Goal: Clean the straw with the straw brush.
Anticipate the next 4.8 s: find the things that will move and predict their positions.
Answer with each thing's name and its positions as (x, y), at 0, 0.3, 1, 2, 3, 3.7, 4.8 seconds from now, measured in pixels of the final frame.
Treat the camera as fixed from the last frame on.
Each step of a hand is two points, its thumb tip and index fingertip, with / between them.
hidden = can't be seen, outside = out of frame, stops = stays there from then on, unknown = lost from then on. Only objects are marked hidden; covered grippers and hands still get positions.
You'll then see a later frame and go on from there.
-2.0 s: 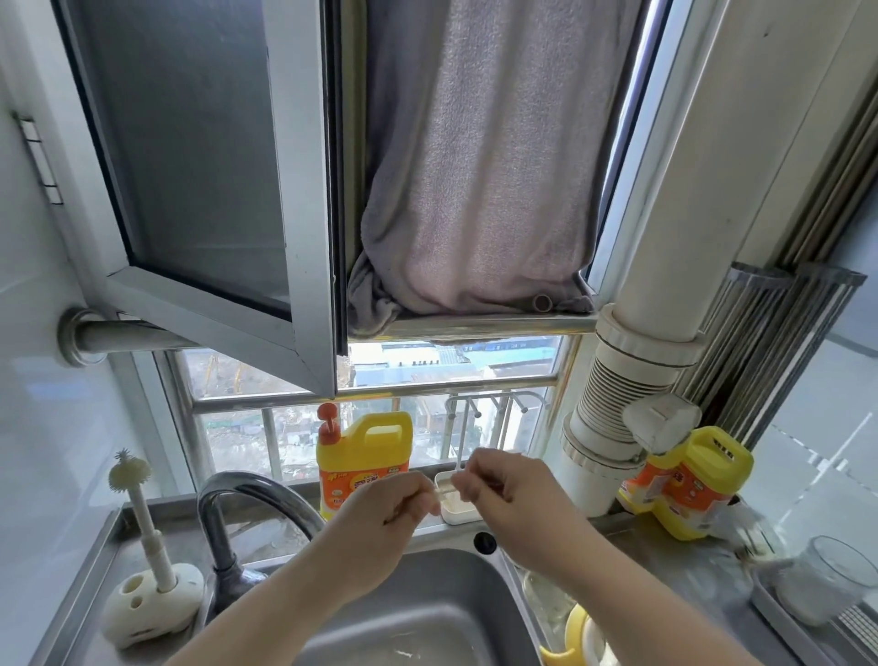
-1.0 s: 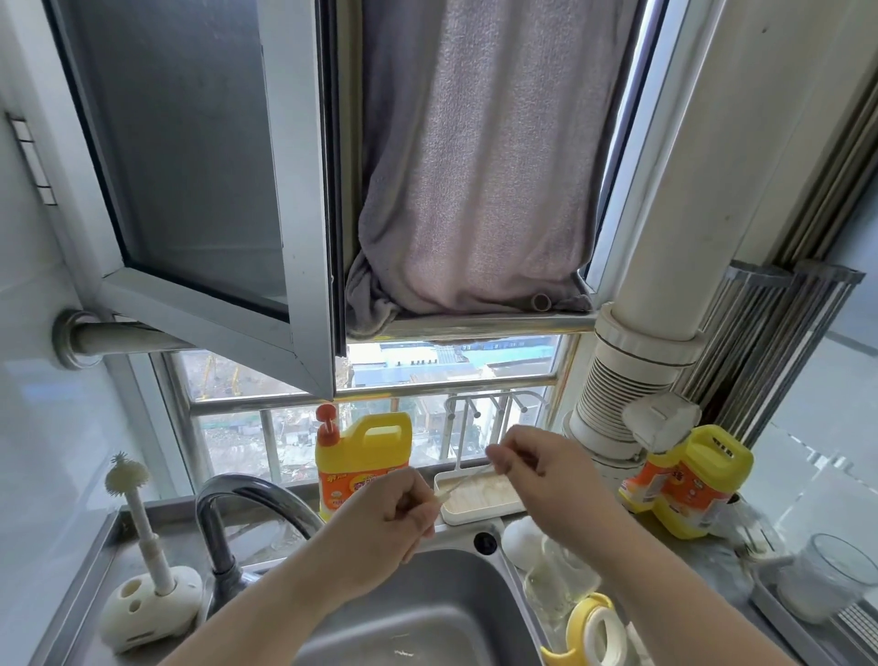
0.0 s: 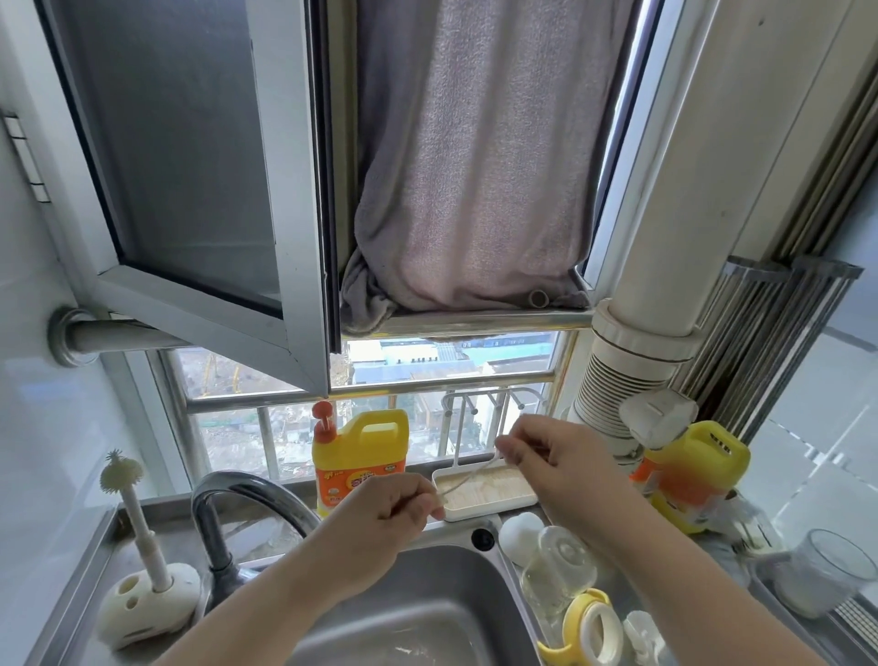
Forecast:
translucent yellowish straw: hidden hidden hidden hidden (451, 506) (430, 584) outside
thin white straw brush: (477, 472) (477, 477) (492, 478) (492, 491) (476, 494) (479, 570) (364, 611)
chrome faucet handle: hidden hidden hidden hidden hidden (261, 588) (238, 581)
left hand: (431, 493)/(444, 522) (430, 491)/(444, 517) (426, 498)/(447, 509) (448, 503)/(461, 516) (460, 500)/(465, 535) (423, 588)/(430, 606) (269, 592)/(276, 569)
right hand: (489, 443)/(504, 468) (497, 442)/(512, 466) (514, 460)/(530, 492) (502, 471)/(522, 495) (477, 474)/(492, 513) (492, 549)/(508, 578) (333, 642)/(333, 661)

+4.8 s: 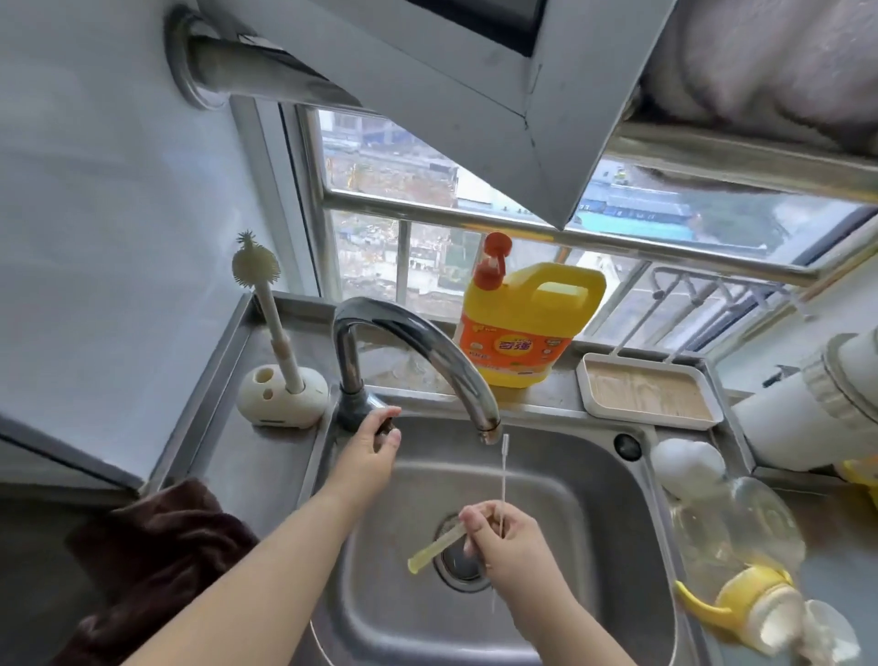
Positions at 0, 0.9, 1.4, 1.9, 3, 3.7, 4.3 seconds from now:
translucent yellowish straw: (439, 545) (428, 539) (433, 561) (452, 565) (465, 488) (479, 486) (480, 483)
thin white straw brush: (503, 494) (488, 504) (498, 514) (518, 519) (531, 492) (544, 496) (507, 484)
left hand: (399, 431)/(409, 412) (396, 425)/(399, 412) (397, 425)/(400, 412) (398, 427)/(400, 410) (475, 492)/(488, 493) (496, 482)/(502, 482) (476, 489)/(481, 498)
right hand: (464, 511)/(463, 529) (452, 505)/(452, 523) (459, 527)/(458, 547) (476, 532)/(476, 552) (535, 498)/(533, 515) (550, 481)/(544, 490) (518, 472)/(516, 476)

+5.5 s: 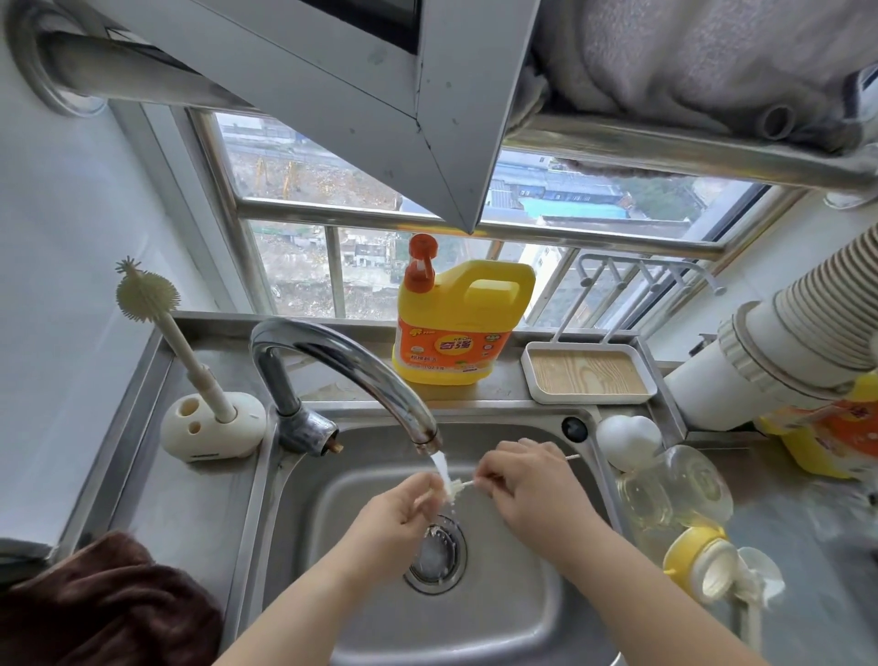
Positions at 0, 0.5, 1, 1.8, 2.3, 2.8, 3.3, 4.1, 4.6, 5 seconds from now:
translucent yellowish straw: (436, 496) (439, 502) (435, 500) (429, 485) (429, 519) (439, 493) (428, 488) (424, 494) (438, 498) (438, 501)
thin white straw brush: (473, 482) (478, 493) (484, 477) (519, 512) (511, 483) (499, 493) (491, 484) (450, 489) (464, 478) (470, 481)
left hand: (441, 494)/(453, 505) (436, 499)/(444, 509) (434, 498)/(436, 513) (417, 491)/(411, 484) (443, 481)/(458, 470) (445, 490)/(455, 503) (434, 492)/(442, 498) (433, 486)/(442, 500) (436, 489)/(442, 513) (439, 501)/(441, 520)
right hand: (472, 474)/(469, 479) (475, 478)/(476, 485) (483, 473)/(486, 481) (528, 519)/(540, 534) (524, 491)/(531, 507) (505, 489)/(510, 498) (499, 471)/(502, 478) (459, 471)/(463, 478) (463, 472)/(468, 481) (465, 468)/(477, 480)

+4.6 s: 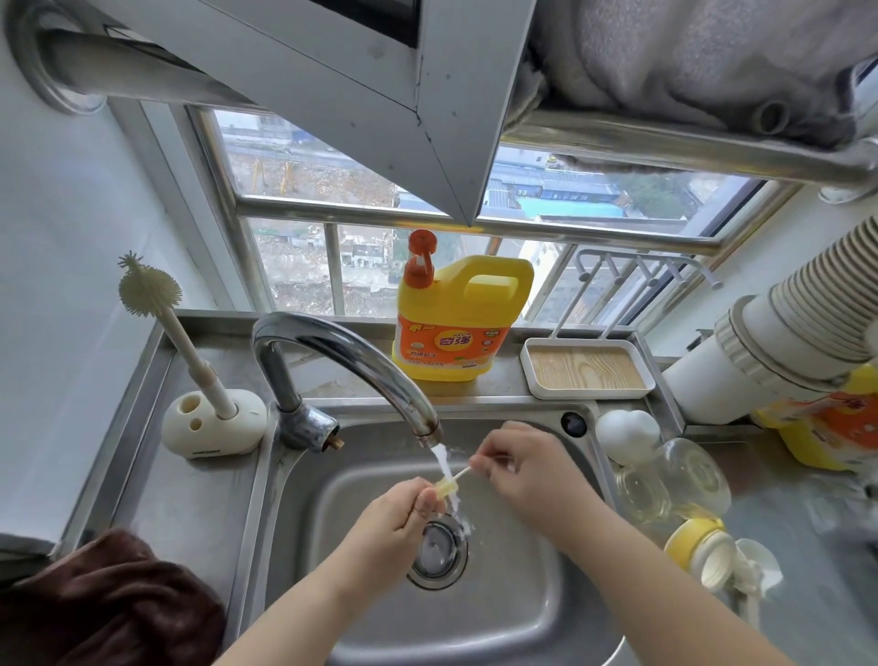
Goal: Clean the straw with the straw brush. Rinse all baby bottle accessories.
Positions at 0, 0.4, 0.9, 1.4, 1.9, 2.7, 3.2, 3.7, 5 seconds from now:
translucent yellowish straw: (439, 492) (439, 495) (433, 494) (426, 507) (431, 497) (438, 493) (479, 512) (564, 409) (547, 381)
thin white straw brush: (465, 471) (471, 475) (457, 485) (540, 487) (467, 480) (474, 484) (573, 478) (656, 402) (811, 648)
yellow silicone bottle nipple: hidden hidden hidden hidden hidden (720, 653) (720, 653) (720, 653) outside
left hand: (437, 482)/(443, 507) (440, 495)/(442, 513) (421, 500)/(426, 517) (410, 505)/(422, 525) (418, 504)/(431, 511) (417, 497)/(433, 512) (478, 535)/(492, 525) (563, 430)/(571, 432) outside/(741, 653)
right hand: (464, 465)/(469, 474) (466, 462)/(478, 473) (454, 470)/(466, 488) (445, 476)/(462, 496) (456, 465)/(476, 489) (474, 467)/(488, 495) (590, 488)/(581, 497) (668, 417)/(660, 425) (833, 664)/outside

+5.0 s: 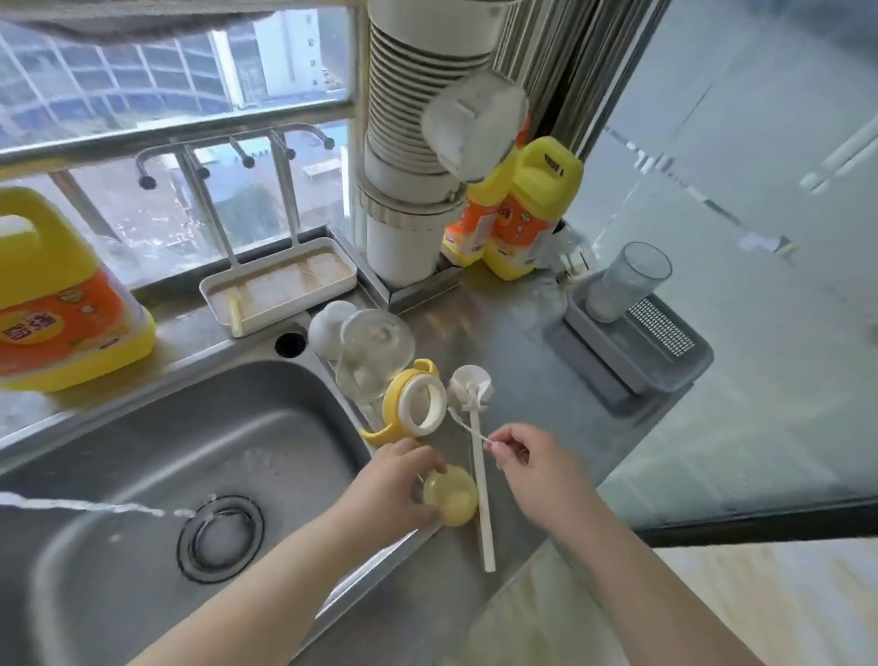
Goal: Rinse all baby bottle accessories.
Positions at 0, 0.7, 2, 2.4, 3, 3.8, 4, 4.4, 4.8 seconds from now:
thin white straw brush: (475, 433) (438, 431) (62, 482) (28, 473) (32, 476) (37, 472) (61, 474) (66, 456) (75, 472)
yellow silicone bottle nipple: (451, 496) (412, 468) (20, 533) (27, 524) (34, 525) (28, 526) (11, 533) (14, 535) (22, 531)
left hand: (447, 501)/(446, 465) (409, 468)/(410, 462) (42, 517)/(51, 510) (50, 507)/(46, 501) (47, 509)/(36, 496) (42, 506)/(16, 504) (33, 520)/(3, 511) (28, 546)/(7, 530) (16, 546)/outside
right hand: (492, 435)/(480, 444) (461, 442)/(450, 453) (57, 460)/(63, 472) (14, 461)/(27, 466) (19, 472)/(36, 476) (29, 461)/(44, 466) (61, 456)/(75, 461) (94, 439)/(90, 450) (86, 451)/(79, 462)

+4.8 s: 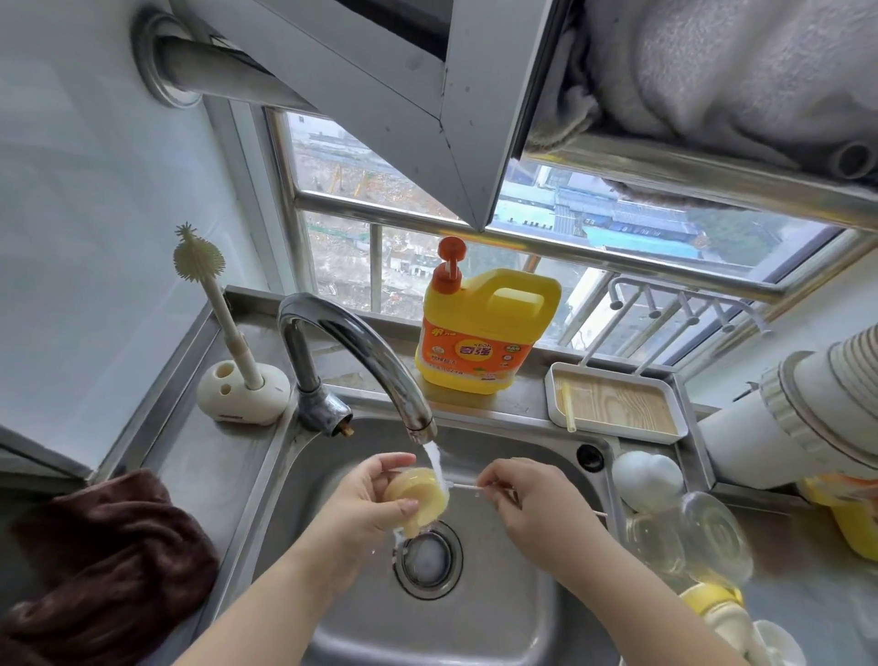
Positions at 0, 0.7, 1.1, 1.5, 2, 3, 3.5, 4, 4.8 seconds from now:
thin white straw brush: (469, 486) (464, 480) (460, 476) (469, 475) (458, 483) (451, 483) (559, 534) (565, 469) (487, 480)
yellow silicone bottle nipple: (417, 497) (421, 504) (419, 498) (419, 478) (412, 480) (419, 490) (416, 504) (422, 491) (423, 495)
left hand: (424, 515)/(419, 466) (438, 511)/(431, 489) (447, 507)/(432, 492) (450, 495)/(437, 475) (443, 490)/(436, 478) (440, 497)/(441, 488) (438, 505)/(433, 511) (447, 504)/(440, 495) (464, 509)/(441, 499)
right hand: (486, 478)/(473, 479) (453, 468)/(448, 472) (458, 465)/(453, 472) (475, 460)/(472, 469) (461, 479)/(460, 493) (455, 477)/(449, 487) (442, 483)/(447, 493) (448, 472)/(444, 476) (447, 482)/(454, 494)

